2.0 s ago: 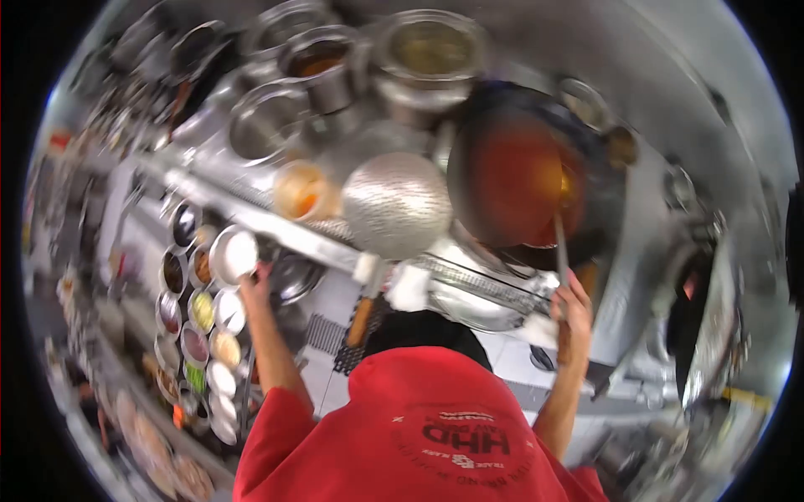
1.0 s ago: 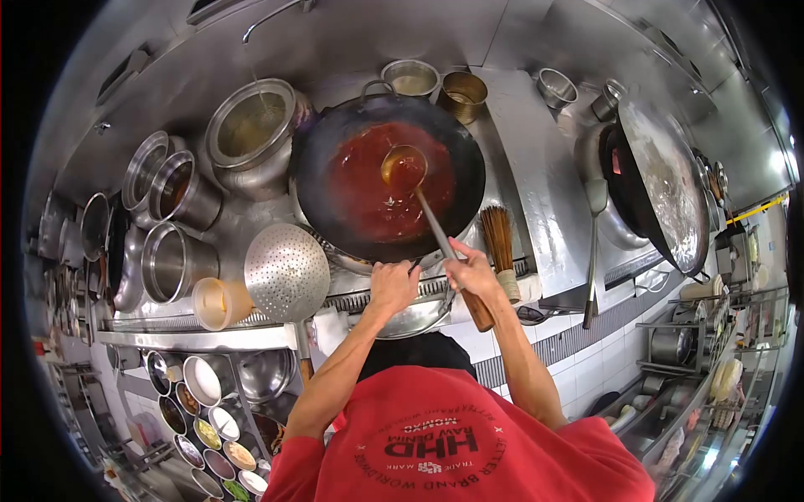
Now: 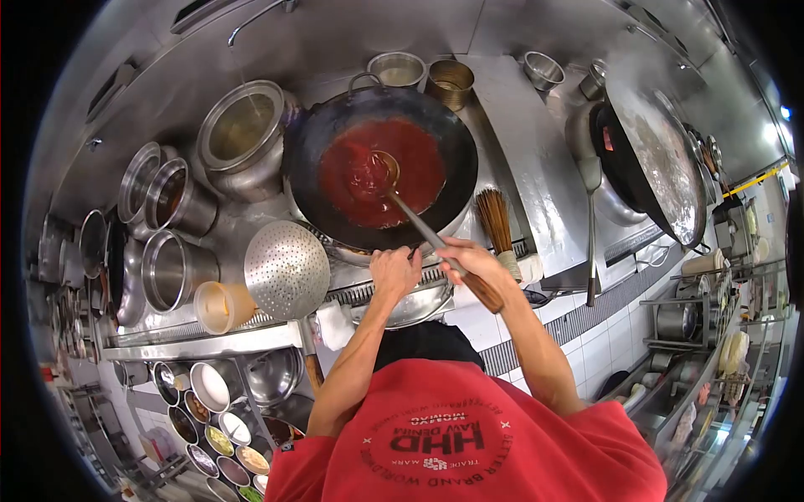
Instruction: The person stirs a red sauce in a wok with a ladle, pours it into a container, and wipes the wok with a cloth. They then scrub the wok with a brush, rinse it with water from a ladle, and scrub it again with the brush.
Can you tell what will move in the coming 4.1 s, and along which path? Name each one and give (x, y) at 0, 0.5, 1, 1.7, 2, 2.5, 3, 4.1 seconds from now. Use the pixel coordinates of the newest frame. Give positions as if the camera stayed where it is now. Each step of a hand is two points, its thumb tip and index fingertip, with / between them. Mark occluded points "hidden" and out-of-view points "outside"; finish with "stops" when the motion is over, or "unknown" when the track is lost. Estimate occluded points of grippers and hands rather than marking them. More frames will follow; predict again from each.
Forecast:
metal ladle with wooden handle: (420, 223) (432, 228) (439, 223) (426, 224) (428, 211) (415, 217) (412, 221) (430, 208)
right hand: (437, 243)/(431, 237) (449, 252)/(441, 241) (449, 249)/(450, 230) (440, 250)/(438, 232) (436, 239)/(440, 220) (432, 242)/(433, 225) (435, 247)/(434, 231) (441, 237)/(443, 220)

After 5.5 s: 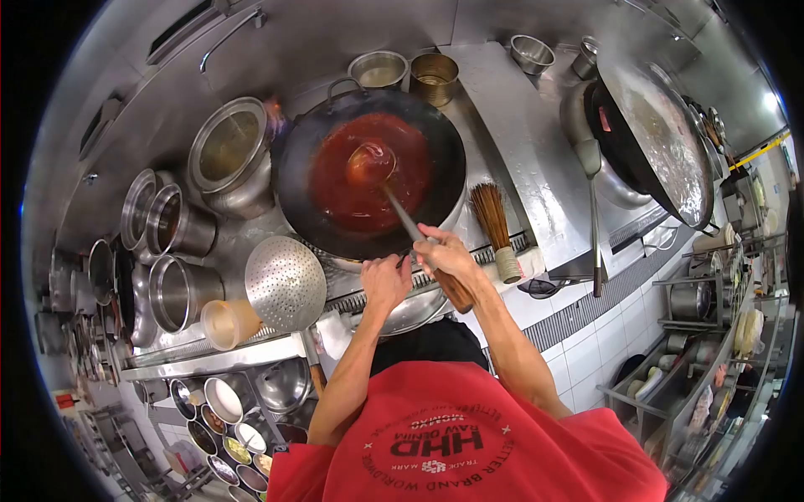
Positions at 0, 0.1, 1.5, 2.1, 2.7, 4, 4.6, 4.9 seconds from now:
metal ladle with wooden handle: (403, 217) (407, 229) (421, 220) (405, 217) (408, 234) (402, 234) (421, 221) (406, 233)
translucent orange-stained plastic jug: (229, 323) (229, 323) (229, 323) (229, 323) (229, 323) (223, 322) (223, 317) (260, 289)
left hand: (415, 247)/(400, 258) (415, 246)/(400, 258) (412, 246)/(400, 258) (412, 246)/(400, 260) (413, 247)/(402, 258) (199, 317)/(219, 328) (209, 328)/(208, 332) (242, 297)/(238, 298)
right hand: (417, 244)/(420, 226) (431, 252)/(430, 236) (434, 247)/(435, 228) (415, 242)/(419, 223) (427, 256)/(427, 239) (422, 251)/(421, 234) (430, 246)/(430, 227) (424, 255)/(423, 235)

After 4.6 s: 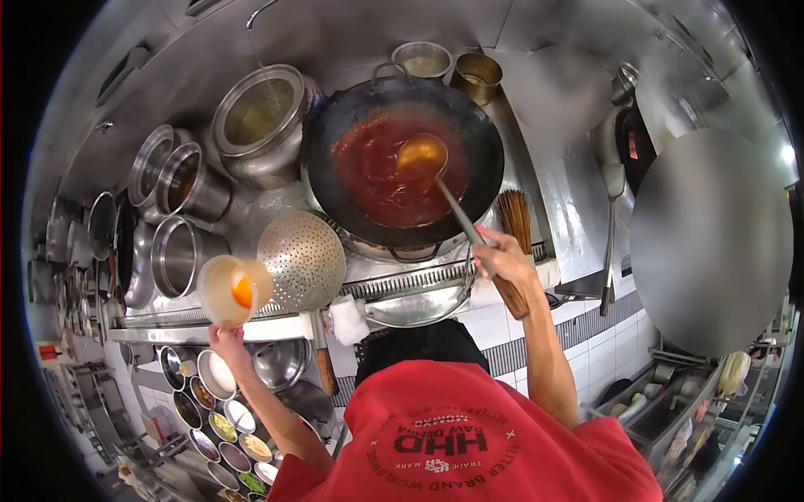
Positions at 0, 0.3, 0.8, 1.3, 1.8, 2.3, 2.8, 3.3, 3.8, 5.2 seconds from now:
metal ladle with wooden handle: (461, 217) (444, 227) (478, 224) (476, 190) (447, 168) (445, 209) (459, 216) (461, 209) (456, 207) (447, 221)
translucent orange-stained plastic jug: (234, 289) (280, 264) stops
white cloth: (348, 320) (348, 320) (348, 320) (348, 320) (348, 320) (348, 320) (348, 320) (345, 314) (324, 336) (339, 335)
left hand: (220, 299)/(217, 303) (262, 270)/(257, 270) (275, 273)/(255, 273) (451, 247)/(431, 253) (446, 242)/(431, 246) (447, 241)/(432, 247) (368, 286)/(333, 269) (358, 306)/(322, 292) (301, 327)/(322, 296) (316, 315)/(335, 299)
right hand: (468, 243)/(467, 225) (461, 251)/(459, 231) (487, 275)/(496, 242) (482, 221)/(482, 201) (463, 203)/(458, 185) (464, 239)/(456, 229) (468, 249)/(462, 244) (464, 244)/(460, 236) (458, 237)/(456, 224) (456, 251)/(452, 245)

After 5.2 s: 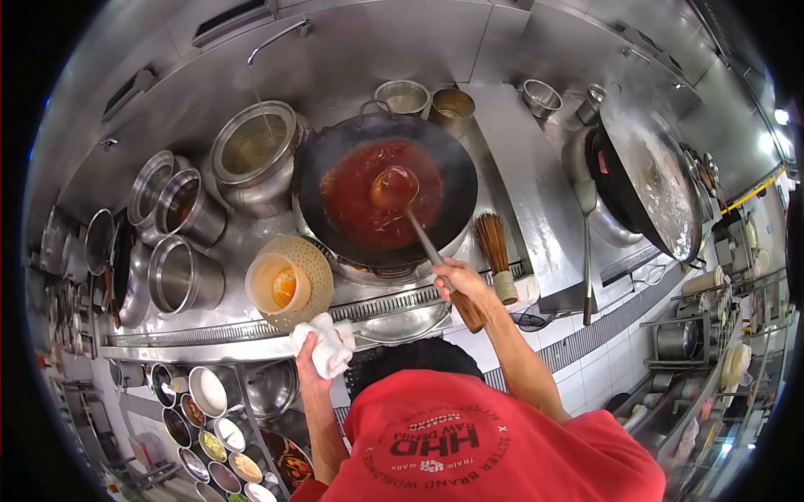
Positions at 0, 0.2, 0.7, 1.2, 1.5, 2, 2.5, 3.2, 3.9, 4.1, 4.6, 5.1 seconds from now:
metal ladle with wooden handle: (423, 238) (439, 244) (434, 244) (435, 239) (411, 236) (423, 238) (421, 239) (433, 254) (430, 229) (422, 255) (427, 252) (465, 211)
white cloth: (327, 345) (324, 351) (334, 346) (327, 354) (339, 342) (349, 347) (346, 344) (335, 345) (322, 348) (323, 347) (326, 348) (336, 340)
left hand: (305, 321)/(323, 310) (304, 326)/(323, 316) (311, 322)/(329, 311) (320, 324)/(319, 317) (328, 317)/(336, 309) (325, 322)/(350, 316) (329, 319)/(343, 311) (323, 320)/(337, 312) (302, 325)/(324, 317) (305, 326)/(328, 315) (312, 326)/(325, 316) (324, 316)/(337, 306)
right hand: (432, 264)/(430, 261) (452, 268)/(448, 266) (445, 267)/(440, 262) (443, 264)/(439, 260) (420, 259)/(418, 253) (431, 265)/(428, 256) (432, 266)/(430, 256) (445, 277)/(439, 273) (433, 259)/(433, 250) (436, 280)/(431, 272) (443, 279)/(438, 273) (487, 261)/(489, 227)

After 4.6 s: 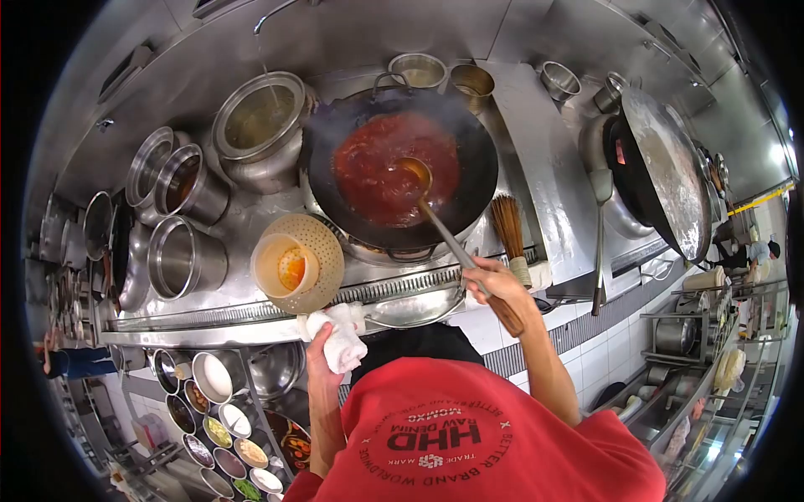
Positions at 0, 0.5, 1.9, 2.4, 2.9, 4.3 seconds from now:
metal ladle with wooden handle: (447, 236) (488, 195) (269, 171) (385, 188) (450, 218) (450, 206)
white cloth: (340, 338) (351, 329) (310, 370) (327, 359) (350, 337) (347, 335)
left hand: (326, 315)/(338, 302) (338, 304)/(351, 291) (287, 355)/(302, 340) (310, 336)/(326, 324) (336, 313)/(347, 304) (328, 311)/(340, 302)
right hand: (463, 266)/(456, 258) (508, 249)/(512, 213) (273, 185)/(278, 185) (393, 222)/(391, 203) (454, 250)/(452, 235) (458, 243)/(459, 228)

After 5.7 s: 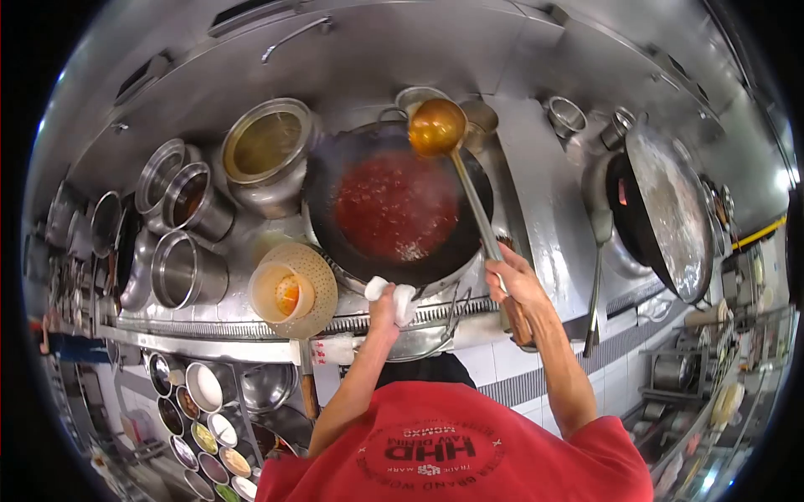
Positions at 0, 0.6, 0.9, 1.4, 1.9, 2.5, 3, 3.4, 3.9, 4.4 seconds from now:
metal ladle with wooden handle: (475, 205) (274, 170) (356, 101) (458, 119) (445, 129) (396, 159) (343, 186) (320, 192) (289, 173) (262, 142)
black two-handled wok: (398, 205) (398, 205) (398, 205) (401, 206) (414, 228) (390, 253) (381, 263) (377, 262) (373, 253) (372, 239)
white cloth: (393, 299) (385, 299) (391, 297) (396, 303) (394, 344) (375, 395) (367, 406) (358, 410) stops
left hand: (394, 269)/(401, 271) (384, 268)/(383, 266) (389, 272)/(395, 270) (405, 272)/(409, 272) (390, 314)/(397, 312) (368, 376)/(376, 373) (354, 387)/(370, 384) (348, 390)/(361, 390) (340, 388)/(354, 388) (340, 384)/(355, 386)
right hand: (487, 262)/(480, 241) (265, 178)/(270, 183) (381, 120)/(371, 103) (488, 131)/(484, 130) (495, 142)/(486, 133) (481, 188)/(468, 162) (433, 218)/(430, 187) (400, 226)/(397, 180) (367, 202)/(369, 156) (331, 148)/(329, 102)

